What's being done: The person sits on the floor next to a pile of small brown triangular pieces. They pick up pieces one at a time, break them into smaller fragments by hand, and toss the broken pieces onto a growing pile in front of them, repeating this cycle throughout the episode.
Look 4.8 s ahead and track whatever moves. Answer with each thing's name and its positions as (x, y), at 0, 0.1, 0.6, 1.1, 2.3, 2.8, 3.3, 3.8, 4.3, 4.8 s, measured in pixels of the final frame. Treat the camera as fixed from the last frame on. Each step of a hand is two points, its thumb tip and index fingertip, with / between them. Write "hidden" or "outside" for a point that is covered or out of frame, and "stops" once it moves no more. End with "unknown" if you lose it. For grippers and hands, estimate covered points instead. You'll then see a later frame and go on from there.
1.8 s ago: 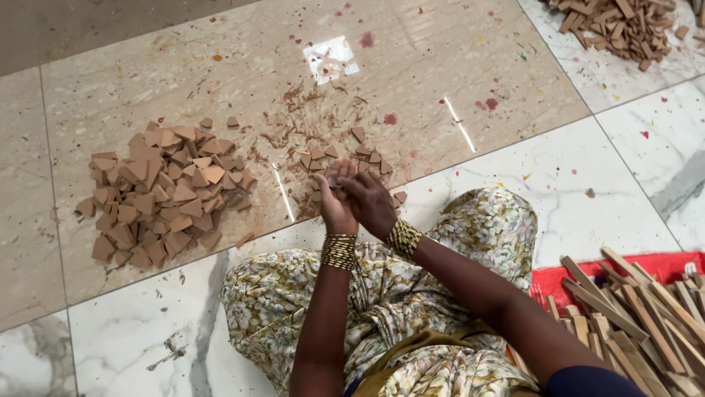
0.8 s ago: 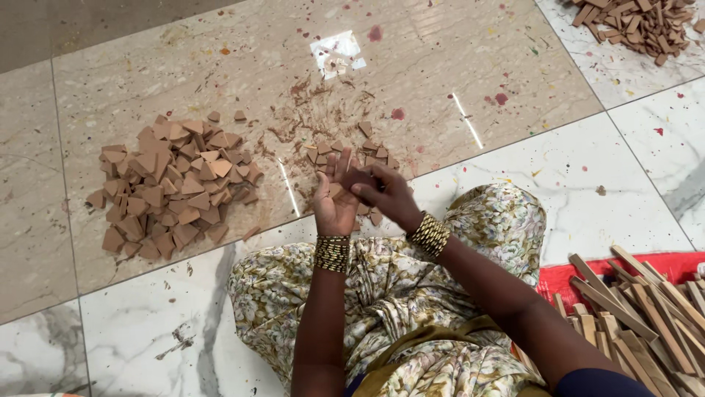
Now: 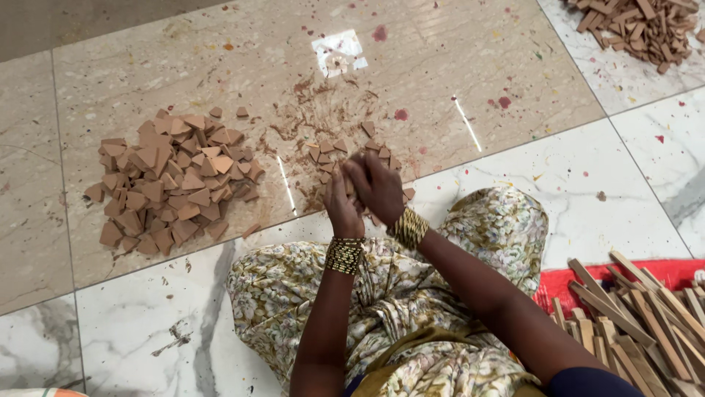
dark brown sandpaper piece: (352, 172) (350, 178) (353, 177) (352, 174) (346, 186) (345, 184) (353, 183) (348, 181) (350, 185) (341, 182)
brown triangular piece: (348, 187) hidden hidden hidden hidden (332, 179) hidden hidden hidden hidden
left hand: (329, 170)/(345, 175) (329, 174)/(344, 178) (333, 173)/(348, 177) (335, 177)/(354, 169) (313, 179)/(351, 162) (313, 167)/(340, 150) (322, 171)/(343, 163) (324, 171)/(343, 171) (322, 168)/(342, 181) (323, 166)/(341, 172)
right hand: (347, 171)/(362, 174) (348, 175)/(359, 174) (352, 170)/(359, 171) (348, 178)/(366, 181) (340, 190)/(355, 190) (343, 191)/(352, 192) (343, 186)/(351, 189) (347, 177)/(358, 181) (353, 169)/(350, 192) (340, 166)/(353, 184)

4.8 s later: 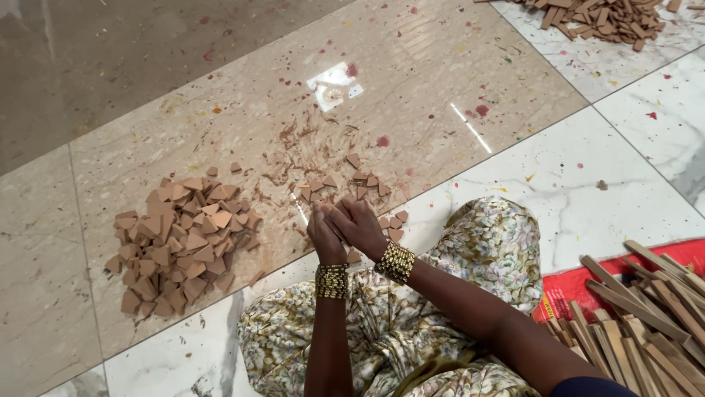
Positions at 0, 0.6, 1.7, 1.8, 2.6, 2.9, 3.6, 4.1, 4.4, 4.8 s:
dark brown sandpaper piece: (334, 217) (343, 210) (338, 190) (333, 201) (336, 224) (363, 192) (352, 206) (350, 198) (348, 194) (344, 215)
left hand: (316, 205)/(334, 207) (321, 199)/(339, 200) (312, 206)/(334, 192) (311, 209)/(330, 189) (305, 212)/(326, 189) (309, 206)/(331, 204) (309, 211)/(332, 198) (328, 204)/(350, 221) (323, 208)/(345, 211) (324, 206)/(350, 211)
right hand: (329, 203)/(346, 217) (340, 195)/(352, 206) (344, 197)/(337, 183) (338, 210)/(329, 198) (344, 232)/(331, 223) (366, 201)/(363, 194) (342, 214)/(337, 202) (352, 206)/(344, 201) (344, 202)/(351, 203) (340, 213)/(350, 211)

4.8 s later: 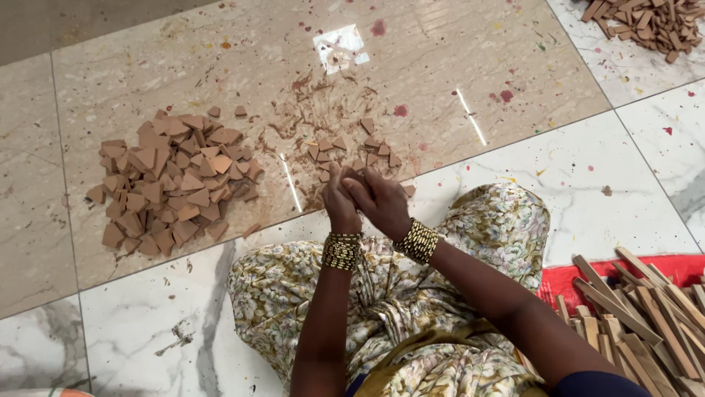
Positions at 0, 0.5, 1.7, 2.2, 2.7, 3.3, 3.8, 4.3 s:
dark brown sandpaper piece: (352, 180) (364, 158) (346, 167) (371, 177) (357, 177) (365, 158) (366, 157) (361, 165)
left hand: (331, 167)/(356, 177) (334, 167)/(350, 175) (315, 165)/(347, 142) (307, 166)/(341, 140) (320, 171)/(359, 172) (329, 166)/(353, 180) (344, 163)/(351, 171) (332, 165)/(348, 176)
right hand: (350, 176)/(359, 176) (356, 162)/(357, 164) (337, 168)/(343, 164) (369, 175)/(364, 172) (355, 182)/(363, 175) (369, 159)/(372, 157) (364, 163)/(367, 149) (357, 163)/(370, 164)

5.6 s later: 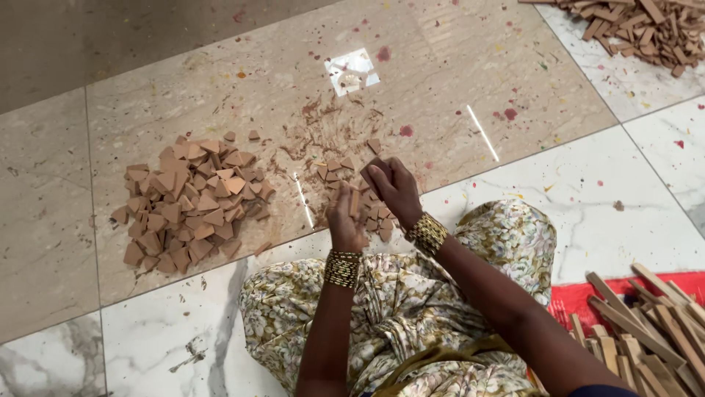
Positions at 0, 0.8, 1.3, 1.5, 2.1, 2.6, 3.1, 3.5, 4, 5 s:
dark brown sandpaper piece: (374, 173) (358, 189) (362, 200) (361, 195) (362, 208) (369, 200) (374, 189) (358, 184) (354, 196) (306, 199)
narrow brown sliver: (263, 247) (263, 247) (263, 247) (263, 247) (263, 247) (263, 247) (263, 247) (263, 247) (263, 247) (247, 255)
left hand: (343, 184)/(357, 189) (330, 188)/(353, 171) (327, 191)/(339, 183) (337, 189)/(352, 178) (334, 190)/(342, 184) (333, 183)/(341, 175) (318, 182)/(336, 173) (326, 189)/(353, 189) (330, 201)/(355, 204) (271, 246)/(260, 243)
right hand: (372, 166)/(379, 171) (359, 198)/(365, 187) (363, 207)/(362, 199) (361, 202)/(360, 190) (370, 213)/(366, 204) (372, 207)/(370, 196) (381, 193)/(379, 185) (367, 188)/(362, 180) (357, 197)/(367, 192) (299, 195)/(305, 196)

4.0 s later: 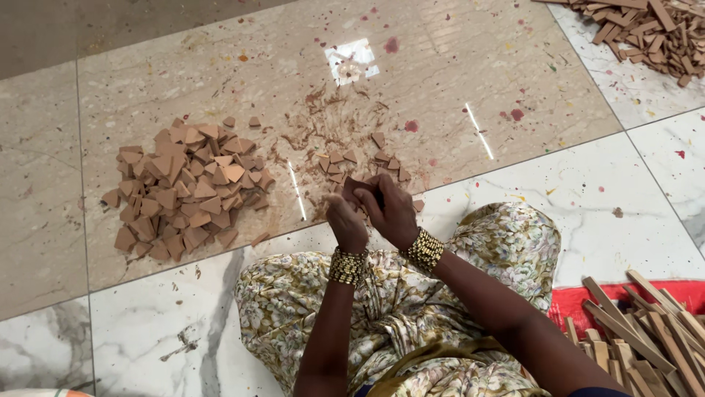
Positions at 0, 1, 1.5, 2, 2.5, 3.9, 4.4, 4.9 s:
dark brown sandpaper piece: (357, 190) (306, 191) (359, 175) (379, 163) (381, 171) (395, 193) (391, 191) (380, 183)
narrow brown sliver: (260, 239) (242, 243) (343, 185) (370, 181) (369, 185) hidden hidden hidden
left hand: (331, 194)/(356, 198) (267, 236)/(256, 232) (347, 185)/(352, 176) (374, 184)/(376, 181) (376, 190)/(373, 177) (362, 188)/(357, 182) (370, 173)/(362, 170) (356, 170)/(382, 163)
right hand: (361, 191)/(371, 186) (300, 186)/(305, 187) (357, 169)/(359, 171) (375, 167)/(384, 164) (376, 173)/(386, 174) (387, 187)/(390, 181) (384, 187)/(389, 176) (371, 178)/(385, 173)

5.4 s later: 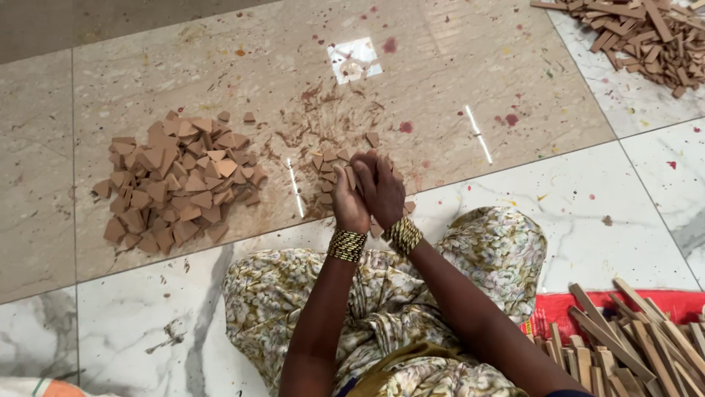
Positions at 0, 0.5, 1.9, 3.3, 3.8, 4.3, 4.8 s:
dark brown sandpaper piece: (362, 164) (364, 163) (365, 164) (356, 183) (355, 185) (355, 184) (343, 189)
left hand: (332, 165)/(362, 151) (326, 173)/(354, 159) (341, 167)/(358, 164) (330, 171)/(366, 167) (328, 169)/(365, 157) (332, 171)/(358, 166) (328, 174)/(354, 156)
right hand: (355, 167)/(371, 156) (360, 157)/(368, 155) (359, 169)/(362, 166) (356, 197)/(349, 185) (367, 181)/(365, 172) (358, 190)/(357, 176) (354, 202)/(347, 186)

